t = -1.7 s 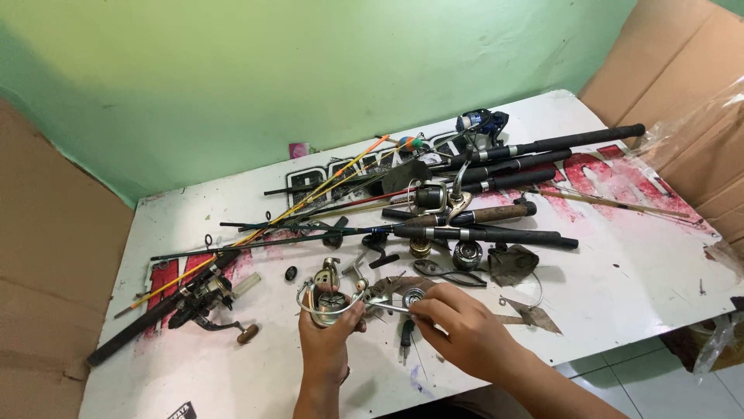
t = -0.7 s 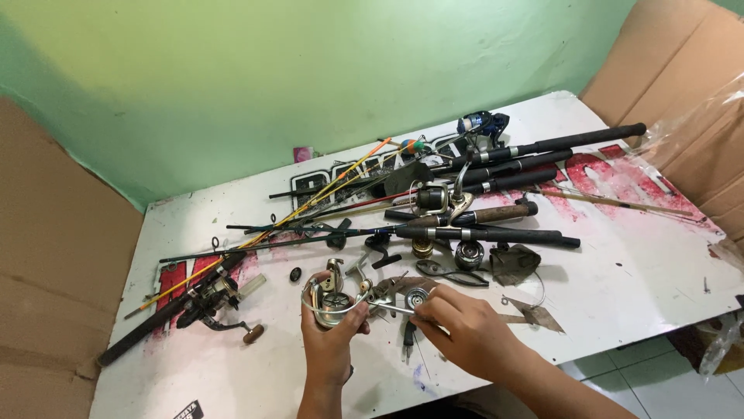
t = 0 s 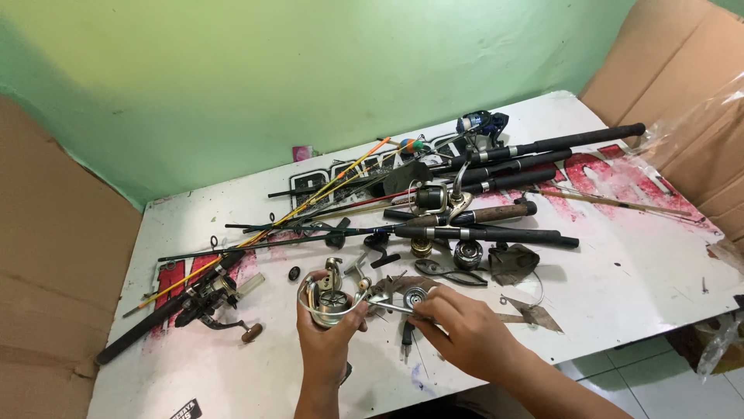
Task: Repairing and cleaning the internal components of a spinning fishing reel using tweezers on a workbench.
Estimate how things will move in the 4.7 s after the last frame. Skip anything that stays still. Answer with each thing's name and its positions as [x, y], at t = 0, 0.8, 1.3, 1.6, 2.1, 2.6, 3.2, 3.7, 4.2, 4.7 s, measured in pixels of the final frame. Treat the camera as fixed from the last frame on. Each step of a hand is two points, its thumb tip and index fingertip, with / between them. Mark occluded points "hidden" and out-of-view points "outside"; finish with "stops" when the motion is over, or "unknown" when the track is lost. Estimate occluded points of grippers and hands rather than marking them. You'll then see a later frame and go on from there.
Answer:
slim metal tweezers: [405, 310] [406, 311] [403, 315] [405, 309] [410, 313] [407, 314] [398, 323] [399, 323] [395, 323] [395, 318]
left hand: [361, 309]/[327, 274] [369, 311]/[326, 270] [369, 315]/[328, 272] [369, 312]/[329, 272] [364, 307]/[324, 266] [320, 299]/[311, 270] [339, 310]/[311, 278] [342, 312]/[310, 278] [350, 314]/[311, 280] [344, 307]/[311, 278]
right hand: [415, 322]/[419, 314] [415, 319]/[413, 324] [412, 323]/[407, 331] [415, 318]/[414, 309] [411, 329]/[405, 309] [419, 326]/[404, 308] [406, 332]/[393, 320] [408, 334]/[396, 319] [411, 321]/[403, 339] [396, 323]/[395, 311]

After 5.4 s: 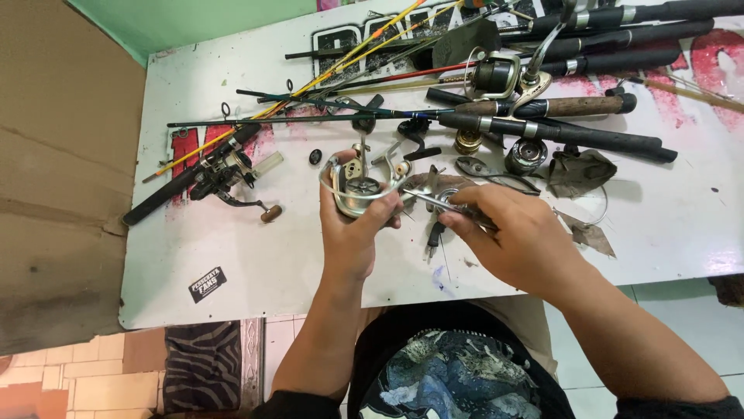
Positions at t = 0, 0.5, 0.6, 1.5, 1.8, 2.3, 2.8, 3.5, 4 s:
silver spinning reel body with wire bail: [363, 191] [364, 192] [363, 194] [369, 197] [369, 199] [376, 198] [377, 198] [375, 196] [385, 198]
slim metal tweezers: [451, 207] [446, 198] [449, 207] [433, 196] [426, 200] [424, 199] [434, 200] [449, 201] hidden
left hand: [393, 191]/[352, 155] [394, 193]/[350, 156] [396, 196]/[352, 158] [402, 196]/[356, 160] [403, 198]/[357, 161] [405, 203]/[367, 164] [405, 200]/[369, 161] [400, 199]/[362, 161] [418, 210]/[365, 167]
right hand: [447, 214]/[451, 200] [453, 191]/[460, 200] [448, 209]/[458, 200] [447, 190]/[453, 199] [436, 199]/[440, 194] [440, 198]/[438, 195] [445, 206]/[409, 190] [426, 194]/[424, 192] [430, 209]/[432, 194]

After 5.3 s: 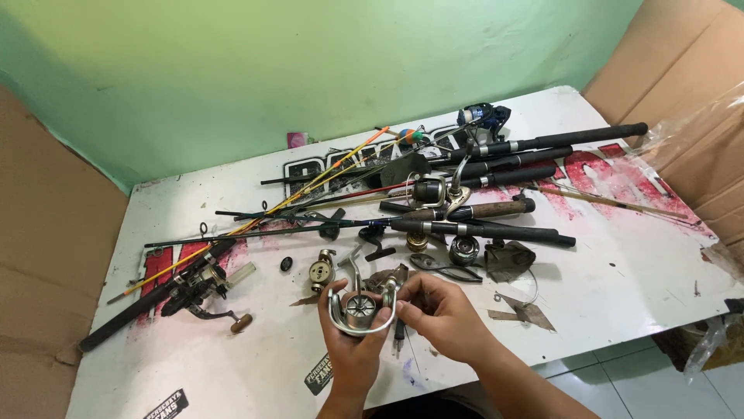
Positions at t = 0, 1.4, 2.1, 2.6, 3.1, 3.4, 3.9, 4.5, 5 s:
silver spinning reel body with wire bail: [360, 310] [348, 302] [344, 304] [345, 307] [347, 310] [347, 308] stops
left hand: [385, 316]/[344, 281] [354, 297]/[331, 265] [374, 310]/[328, 273] [375, 310]/[327, 280] [375, 317]/[331, 280] [377, 317]/[333, 279] stops
right hand: [400, 309]/[400, 306] [387, 297]/[392, 291] [381, 297]/[382, 297] [384, 297]/[384, 296] [385, 308]/[393, 300] stops

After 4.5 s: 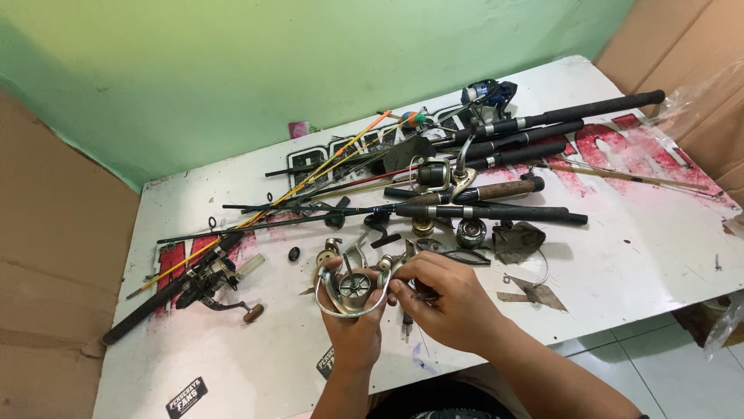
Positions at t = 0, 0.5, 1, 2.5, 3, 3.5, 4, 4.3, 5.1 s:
left hand: [382, 297]/[340, 260] [384, 297]/[340, 261] [381, 296]/[338, 261] [381, 296]/[338, 260] [381, 296]/[339, 259] [382, 298]/[340, 260] [382, 298]/[341, 261] [383, 295]/[340, 262] [334, 282]/[328, 258]
right hand: [395, 290]/[395, 285] [393, 290]/[395, 284] [391, 283]/[391, 279] [390, 288]/[390, 281] [389, 283]/[390, 282] [391, 290]/[389, 286] [391, 288]/[393, 289] [392, 295]/[393, 286] [426, 284]/[406, 267]

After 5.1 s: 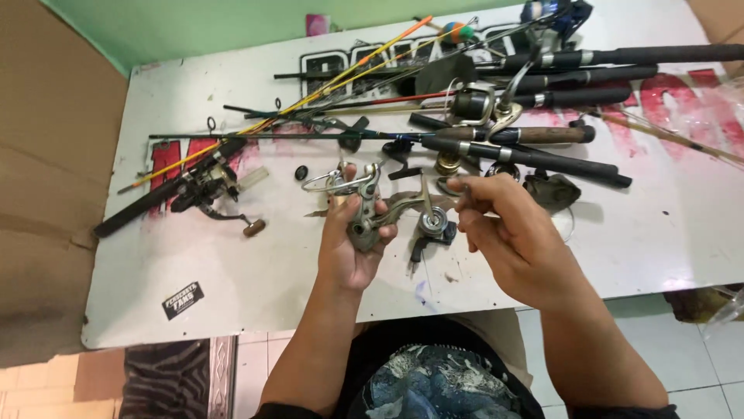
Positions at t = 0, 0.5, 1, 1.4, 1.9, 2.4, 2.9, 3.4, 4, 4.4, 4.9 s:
slim metal tweezers: hidden [420, 216] [433, 223] [426, 217] [422, 209] [416, 205] [421, 210] [422, 213] [420, 211] [436, 203] [457, 193]
left hand: [356, 196]/[350, 169] [358, 204]/[346, 165] [375, 214]/[345, 170] [380, 220]/[345, 172] [379, 214]/[343, 172] [382, 214]/[343, 169] [387, 217]/[351, 171] [394, 222]/[357, 175] [397, 220]/[360, 174] [401, 224]/[368, 171] [339, 186]/[332, 157]
right hand: [469, 215]/[450, 192] [443, 242]/[422, 208] [441, 235]/[429, 216] [445, 231]/[438, 213] [452, 212]/[439, 208] [437, 215]/[438, 198] [433, 223]/[435, 210] [437, 223]/[435, 214] [431, 221]/[429, 209] [431, 225]/[429, 231] [467, 209]/[450, 182]

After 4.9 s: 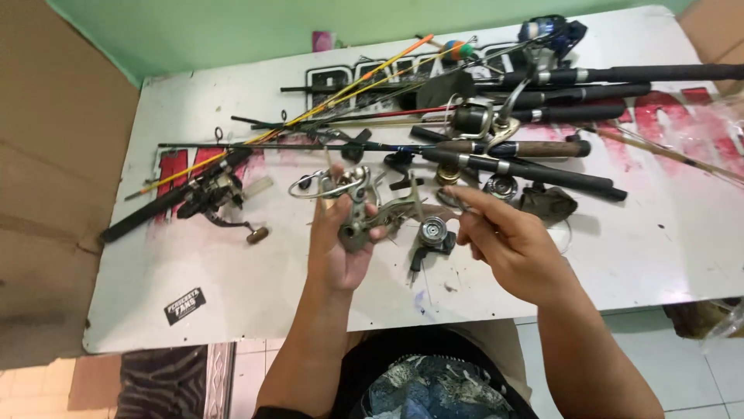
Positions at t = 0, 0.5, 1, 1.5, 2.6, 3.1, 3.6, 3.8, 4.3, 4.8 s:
slim metal tweezers: [458, 204] [436, 224] [431, 229] [421, 218] [432, 231] [431, 229] [426, 218] [428, 222] [420, 222] [424, 231]
left hand: [344, 196]/[338, 168] [357, 210]/[340, 169] [362, 215]/[336, 170] [368, 219]/[335, 172] [378, 225]/[349, 173] [377, 224]/[350, 172] [374, 219]/[344, 172] [380, 223]/[347, 171] [370, 223]/[339, 177] [377, 225]/[347, 179]
right hand: [468, 219]/[451, 193] [445, 247]/[431, 215] [442, 248]/[424, 221] [447, 239]/[428, 213] [442, 241]/[432, 246] [436, 241]/[438, 241] [440, 235]/[439, 215] [437, 236]/[434, 226] [437, 241]/[433, 223] [439, 243]/[432, 241]

